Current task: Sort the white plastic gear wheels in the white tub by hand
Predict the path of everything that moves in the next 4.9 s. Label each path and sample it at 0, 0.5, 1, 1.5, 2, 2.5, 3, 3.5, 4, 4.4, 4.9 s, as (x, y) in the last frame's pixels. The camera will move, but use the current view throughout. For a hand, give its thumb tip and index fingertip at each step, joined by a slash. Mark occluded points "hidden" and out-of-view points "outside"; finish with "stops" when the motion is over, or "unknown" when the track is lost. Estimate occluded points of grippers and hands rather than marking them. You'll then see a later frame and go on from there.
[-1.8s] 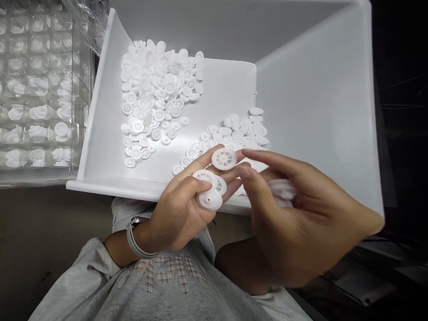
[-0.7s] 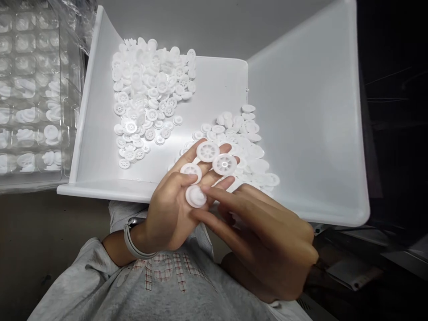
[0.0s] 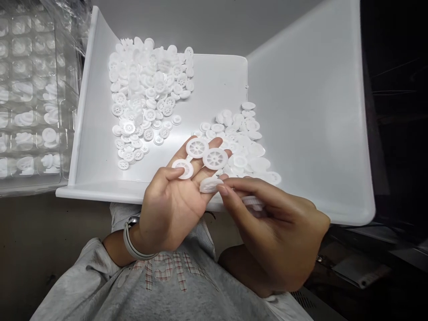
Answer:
white spoked gear wheel: (197, 147) (196, 146) (198, 148) (203, 150) (206, 153) (214, 147) (217, 145) (211, 152) stops
small white gear wheel: (183, 169) (182, 168) (184, 169) (187, 171) (188, 173) (196, 168) (200, 164) (193, 174) stops
white spoked gear wheel: (215, 159) (214, 158) (211, 164) (216, 167) (218, 170) (227, 169) (228, 165) (221, 169) stops
white spoked gear wheel: (211, 185) (211, 187) (212, 188) (214, 192) (216, 197) (225, 185) (227, 177) (220, 195) (214, 197) stops
handful of white gear wheels: (253, 203) (253, 206) (280, 201) (272, 191) (264, 184) hidden hidden hidden hidden hidden hidden
left hand: (192, 164)/(200, 133) (191, 164)/(192, 133) (192, 167)/(198, 136) (194, 164)/(207, 136) (194, 165)/(203, 139) (196, 162)/(218, 134) (200, 161)/(217, 130) (203, 161)/(202, 139) (204, 167)/(203, 140) stops
right hand: (215, 182)/(218, 191) (210, 182)/(222, 200) (223, 181)/(227, 177) (225, 177)/(229, 162) (220, 177)/(223, 160) (228, 187)/(224, 160) (232, 181)/(227, 157) (223, 180)/(211, 164) (223, 183)/(212, 170) (220, 190)/(216, 181) (221, 185)/(216, 181)

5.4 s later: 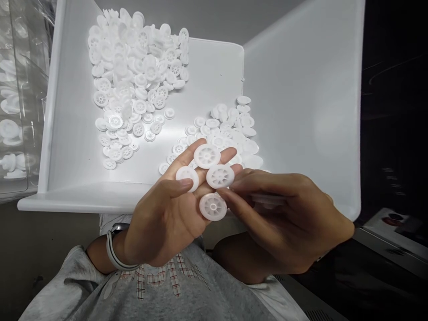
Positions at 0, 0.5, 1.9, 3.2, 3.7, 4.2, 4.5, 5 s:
white spoked gear wheel: (220, 176) (220, 177) (221, 176) (222, 176) (224, 177) (223, 177) (223, 177) (229, 177)
handful of white gear wheels: (269, 201) hidden hidden hidden hidden (259, 199) (259, 198) (270, 201)
right hand: (215, 190)/(232, 192) (219, 194)/(219, 192) (216, 192)/(207, 186) (212, 189)/(211, 183) (211, 192)/(211, 187) (211, 186)/(216, 152) (210, 187)/(212, 159) (219, 188)/(230, 165)

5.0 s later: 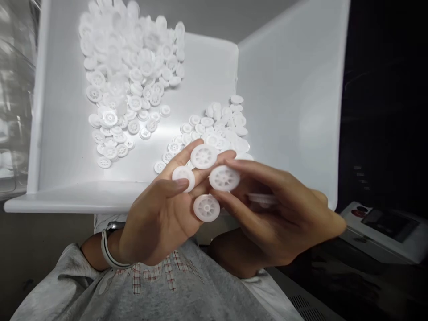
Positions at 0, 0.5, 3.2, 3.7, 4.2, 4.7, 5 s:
white spoked gear wheel: (204, 156) (193, 152) (194, 149) (190, 148) (192, 149) (196, 151) (197, 151)
small white gear wheel: (183, 179) (175, 175) (176, 171) (173, 171) (174, 172) (178, 174) (179, 174)
white spoked gear wheel: (207, 208) (199, 202) (204, 192) (202, 192) (203, 195) (205, 196) (206, 197)
left hand: (198, 173)/(199, 139) (186, 169)/(191, 138) (187, 167)/(190, 132) (176, 162)/(185, 131) (173, 160)/(187, 132) (176, 163)/(187, 132) (169, 162)/(185, 133)

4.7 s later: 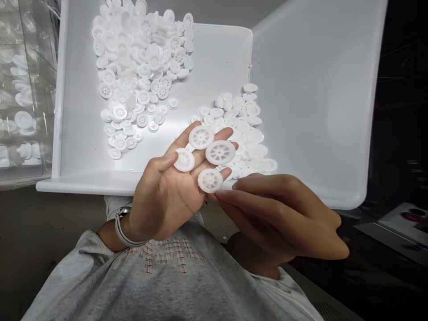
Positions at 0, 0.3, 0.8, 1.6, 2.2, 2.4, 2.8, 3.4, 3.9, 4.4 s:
white spoked gear wheel: (201, 136) (202, 137) (205, 138) (212, 139) (210, 140) (209, 140) (212, 140) (215, 141) (216, 141) (211, 138)
small white gear wheel: (184, 160) (185, 160) (186, 162) (190, 163) (190, 163) (189, 163) (191, 163) stops
white spoked gear wheel: (211, 180) (212, 181) (213, 184) (216, 187) (216, 187) (214, 186) (216, 189) (215, 189) (217, 187) (213, 180)
white spoked gear wheel: (221, 152) (222, 153) (224, 155) (231, 157) (228, 160) (226, 160) (227, 162) (229, 163) (231, 162) (224, 158)
handful of white gear wheels: hidden hidden (302, 185) (278, 178) (274, 179) (273, 181) hidden hidden hidden hidden
left hand: (181, 147)/(194, 119) (174, 147)/(191, 120) (183, 147)/(201, 119) (190, 144)/(208, 122) (191, 144)/(201, 125) (193, 144)/(201, 125) (192, 146)/(203, 125) (199, 152)/(217, 122) (199, 148)/(216, 126) (201, 143)/(208, 125)
right hand: (221, 180)/(216, 194) (223, 177)/(229, 189) (249, 157)/(278, 146) (225, 158)/(237, 148) (224, 163)/(238, 147) (223, 165)/(233, 150) (226, 165)/(223, 165) (228, 166)/(220, 172) (237, 167)/(220, 167) (207, 188)/(207, 172)

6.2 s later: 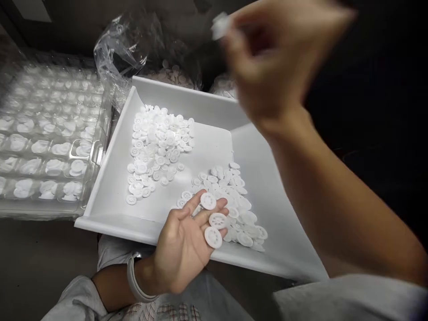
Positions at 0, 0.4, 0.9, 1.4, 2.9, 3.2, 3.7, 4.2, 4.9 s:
white spoked gear wheel: (208, 201) hidden hidden hidden (210, 205) (214, 209) (215, 209) (216, 209) (211, 205)
white spoked gear wheel: (213, 237) hidden hidden hidden (214, 245) (217, 248) (218, 251) (221, 252) (223, 253)
white spoked gear wheel: (218, 220) hidden hidden hidden (221, 228) (225, 233) (225, 233) (232, 228) (227, 224)
handful of white gear wheels: hidden hidden hidden hidden hidden (277, 246) (269, 241) (268, 240) hidden
left hand: (189, 205)/(204, 192) (185, 205)/(202, 204) (182, 204)/(202, 213) (181, 203)/(203, 219) (197, 215)/(209, 192) (208, 226)/(218, 195) (210, 222)/(213, 196) (211, 221)/(208, 193) (201, 214)/(210, 192)
right hand: (188, 61)/(195, 62) (173, 206)/(184, 209) (187, 212)/(181, 217) (190, 205)/(171, 197) (219, 233)/(216, 233) (230, 221)/(234, 215) (227, 225)/(229, 209) (233, 219)/(238, 224) (223, 253)/(223, 250)

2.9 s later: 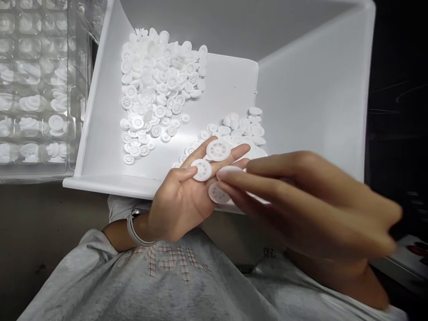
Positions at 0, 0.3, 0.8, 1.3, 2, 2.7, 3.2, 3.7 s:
white spoked gear wheel: (218, 150) (223, 152) (225, 154) (225, 154) (219, 150) (228, 155) stops
white spoked gear wheel: (219, 193) (222, 195) (223, 198) (226, 199) (229, 199) (224, 199) stops
white spoked gear wheel: (230, 173) (234, 178) (235, 179) (244, 173) (238, 169) (247, 179) (245, 176) (243, 174)
small white gear wheel: (201, 169) (203, 172) (204, 173) (205, 173) (201, 170) (205, 173) (207, 175) (209, 175)
handful of white gear wheels: hidden (315, 185) (300, 180) (295, 181) hidden hidden hidden hidden
left hand: (200, 162)/(218, 135) (213, 172)/(230, 136) (216, 168)/(222, 140) (217, 167)/(216, 139) (205, 162)/(219, 135) (209, 160)/(232, 134) (214, 165)/(235, 136) (214, 162)/(240, 135)
right hand: (227, 179)/(223, 178) (243, 163)/(253, 153) (239, 169)/(245, 148) (248, 162)/(254, 167) (229, 199)/(230, 196) (231, 210)/(219, 202) (239, 181)/(229, 173) (229, 183)/(228, 178)

